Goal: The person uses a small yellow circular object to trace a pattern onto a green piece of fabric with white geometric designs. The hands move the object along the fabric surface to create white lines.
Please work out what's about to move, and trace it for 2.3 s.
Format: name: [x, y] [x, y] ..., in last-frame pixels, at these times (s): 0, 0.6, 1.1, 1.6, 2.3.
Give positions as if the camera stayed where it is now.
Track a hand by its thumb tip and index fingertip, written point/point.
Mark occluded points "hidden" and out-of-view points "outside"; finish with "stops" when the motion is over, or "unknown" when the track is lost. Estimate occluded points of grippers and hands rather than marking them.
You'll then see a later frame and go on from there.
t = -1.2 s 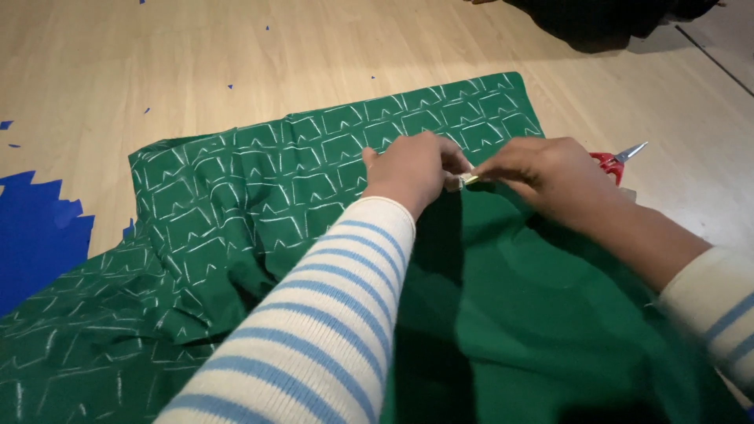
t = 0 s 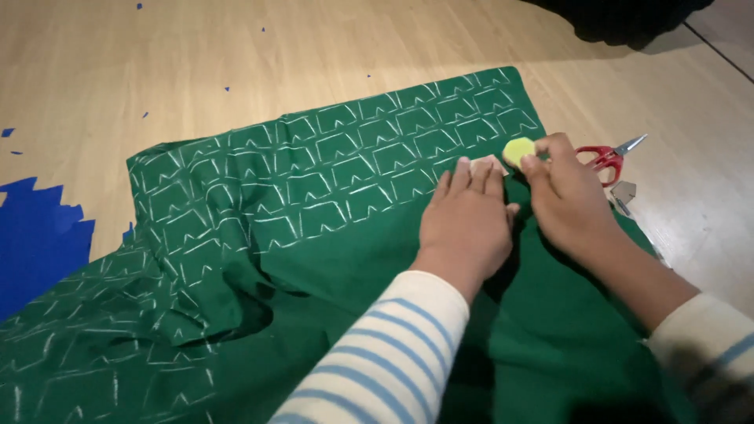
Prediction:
yellow tailor's chalk: [518, 152] [543, 147] stops
small cardboard template: [487, 167] [493, 166] [499, 158] stops
left hand: [514, 204]/[494, 162] [549, 223]/[513, 175] [540, 212]/[515, 166] [539, 210]/[513, 162] [537, 206]/[512, 156]
right hand: [530, 158]/[535, 157] [547, 152]/[546, 151] [559, 153]/[550, 154] [551, 152]/[542, 155] [553, 155]/[548, 162]

